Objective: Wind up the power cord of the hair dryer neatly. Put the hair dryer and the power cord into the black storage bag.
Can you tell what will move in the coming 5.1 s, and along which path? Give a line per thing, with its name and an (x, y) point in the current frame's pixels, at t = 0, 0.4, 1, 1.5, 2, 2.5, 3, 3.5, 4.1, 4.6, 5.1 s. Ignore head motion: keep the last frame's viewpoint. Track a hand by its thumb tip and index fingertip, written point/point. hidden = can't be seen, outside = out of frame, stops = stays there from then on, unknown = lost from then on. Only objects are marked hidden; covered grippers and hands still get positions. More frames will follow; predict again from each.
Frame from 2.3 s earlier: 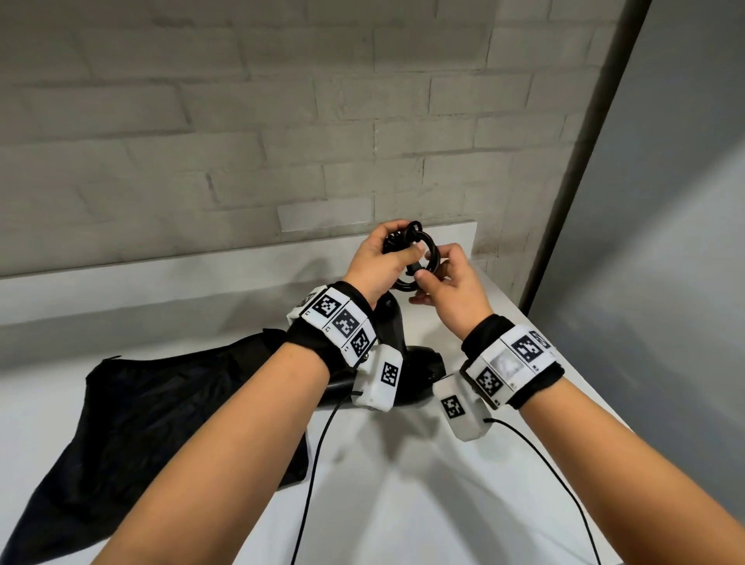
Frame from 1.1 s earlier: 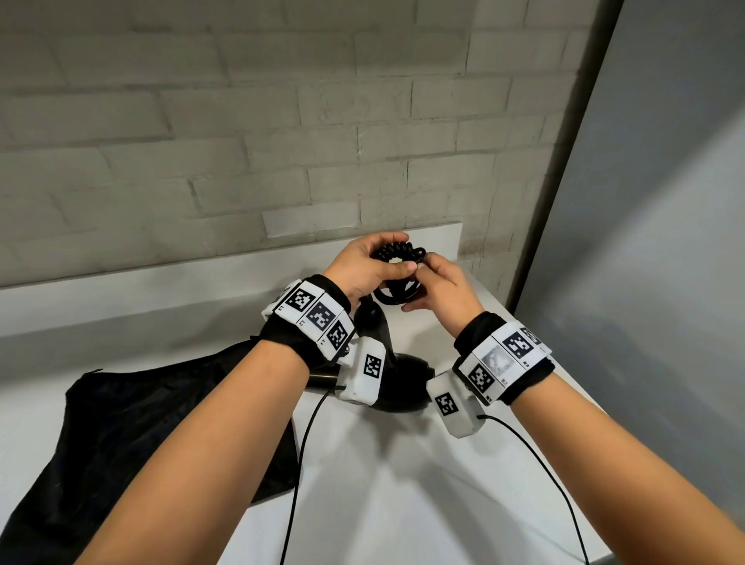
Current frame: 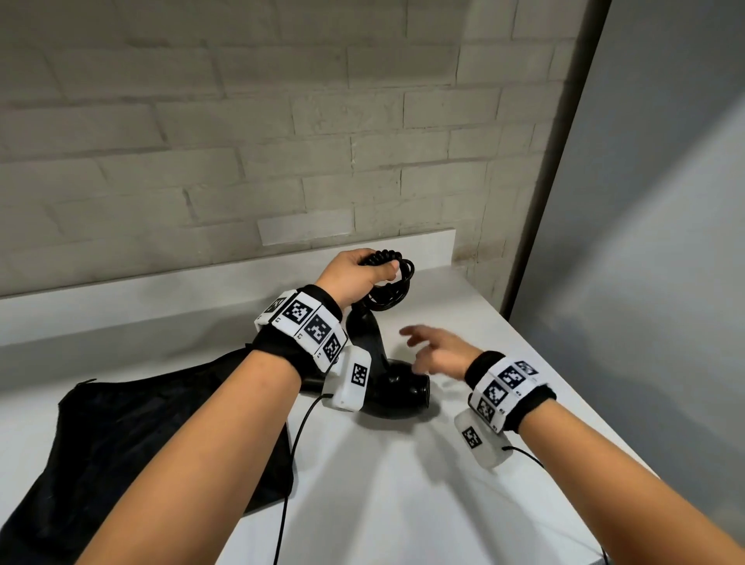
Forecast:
black hair dryer: (382, 379) (377, 374) (383, 379) (457, 321) (463, 345) (462, 348) (462, 349) (482, 351) stops
coiled black power cord: (388, 280) (388, 279) (397, 280) (374, 329) (385, 388) (386, 395) (383, 397) hidden hidden hidden hidden
black zippered storage bag: (134, 448) (134, 448) (134, 448) (134, 448) (134, 448) (134, 448) (134, 448) (134, 448) (133, 461) (165, 437) (151, 380)
left hand: (400, 263)/(396, 263) (390, 250)/(394, 259) (384, 256)/(398, 239) (370, 322)/(359, 302) (381, 392)/(370, 370) (379, 407)/(373, 379) (370, 415)/(357, 390) (184, 448)/(182, 409) (123, 415)/(141, 376) (142, 383)/(141, 391) (162, 360)/(154, 318)
right hand: (410, 366)/(397, 332) (384, 413)/(376, 356) (388, 415)/(376, 380) (467, 362)/(473, 306) (495, 387)/(475, 327) (492, 388)/(470, 329) (467, 388)/(459, 339) (277, 387)/(271, 374) (244, 372)/(237, 355) (276, 329)/(288, 325) (297, 326)/(272, 320)

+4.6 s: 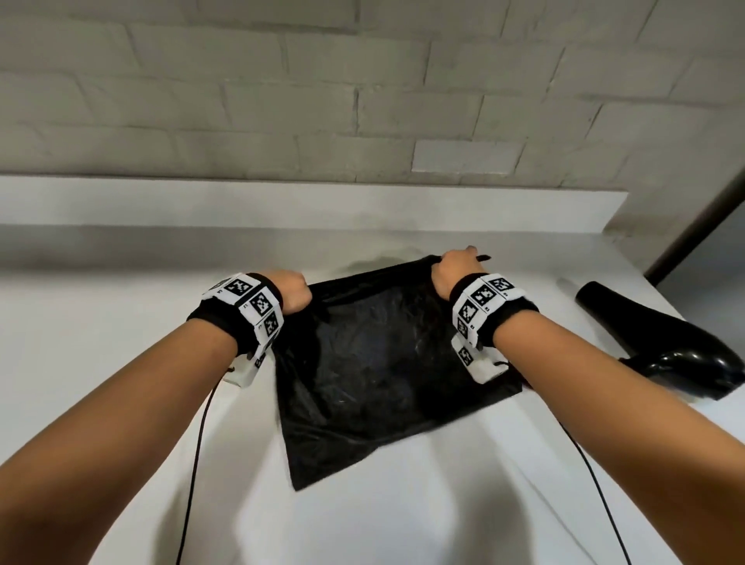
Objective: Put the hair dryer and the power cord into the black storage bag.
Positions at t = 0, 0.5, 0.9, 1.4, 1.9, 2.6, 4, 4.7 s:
coiled black power cord: hidden hidden (524, 364) (524, 364) (524, 364) (524, 364) (524, 364) (566, 382)
black zippered storage bag: (382, 359) (402, 299) (421, 337) (425, 315) (417, 335) (435, 353) (470, 343) (503, 348)
left hand: (304, 292)/(296, 299) (333, 274)/(327, 228) (370, 304)/(367, 306) (360, 335)/(360, 300) (350, 288)/(339, 279) (351, 357)/(360, 320) (399, 320)/(407, 294) (435, 326)/(443, 304)
right hand: (440, 266)/(446, 264) (481, 269)/(452, 256) (472, 268)/(471, 256) (492, 302)/(489, 276) (503, 331)/(458, 309) (514, 329)/(486, 297) (567, 361)/(604, 344) (576, 397)/(598, 397)

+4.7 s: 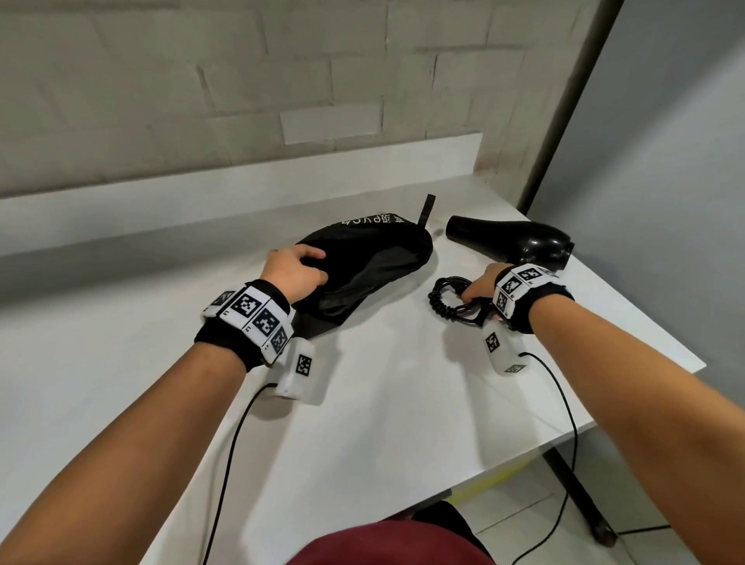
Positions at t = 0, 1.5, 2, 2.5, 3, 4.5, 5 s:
black hair dryer: (518, 242) (425, 167) (410, 179) (404, 177) (396, 176) hidden hidden
black zippered storage bag: (359, 266) (400, 265) (383, 258) (393, 240) (379, 231) (400, 218) (397, 227)
left hand: (324, 276)/(330, 256) (353, 256)/(383, 240) (322, 223)/(340, 215) (365, 174)/(366, 135) (351, 162)/(364, 158) (359, 219)/(335, 153) (367, 222)/(338, 162)
right hand: (458, 307)/(478, 303) (443, 260)/(432, 241) (456, 255)/(431, 239) (455, 249)/(424, 239) (442, 252)/(419, 249) (494, 149)/(488, 159) (416, 172)/(417, 168)

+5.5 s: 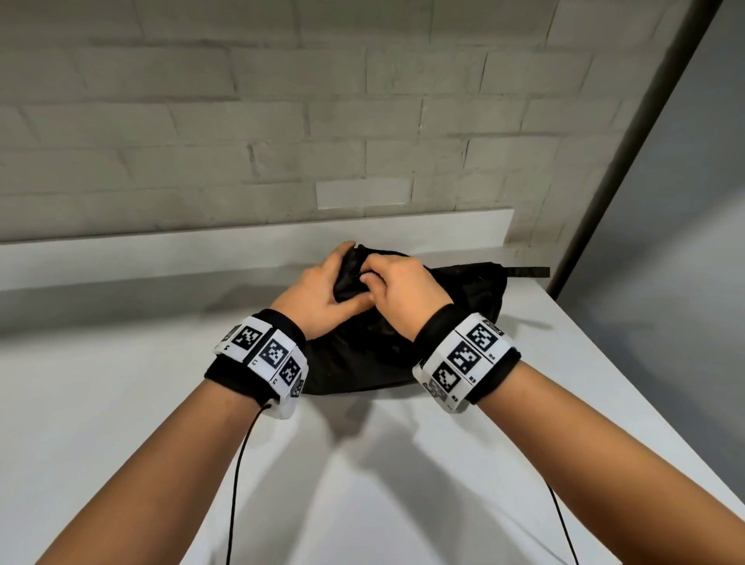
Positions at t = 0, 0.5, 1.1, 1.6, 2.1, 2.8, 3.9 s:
black zippered storage bag: (390, 332) (377, 330) (387, 327) (383, 316) (383, 311) (381, 294) (382, 276)
left hand: (377, 294)/(354, 240) (326, 264)/(343, 246) (312, 252)/(325, 272) (300, 246)/(291, 284) (269, 292)/(301, 287) (289, 266)/(303, 250) (320, 245)/(314, 230)
right hand: (363, 270)/(362, 274) (438, 270)/(436, 284) (507, 286)/(504, 316) (485, 274)/(500, 275) (479, 269)/(467, 246) (453, 260)/(458, 216) (430, 239)/(432, 213)

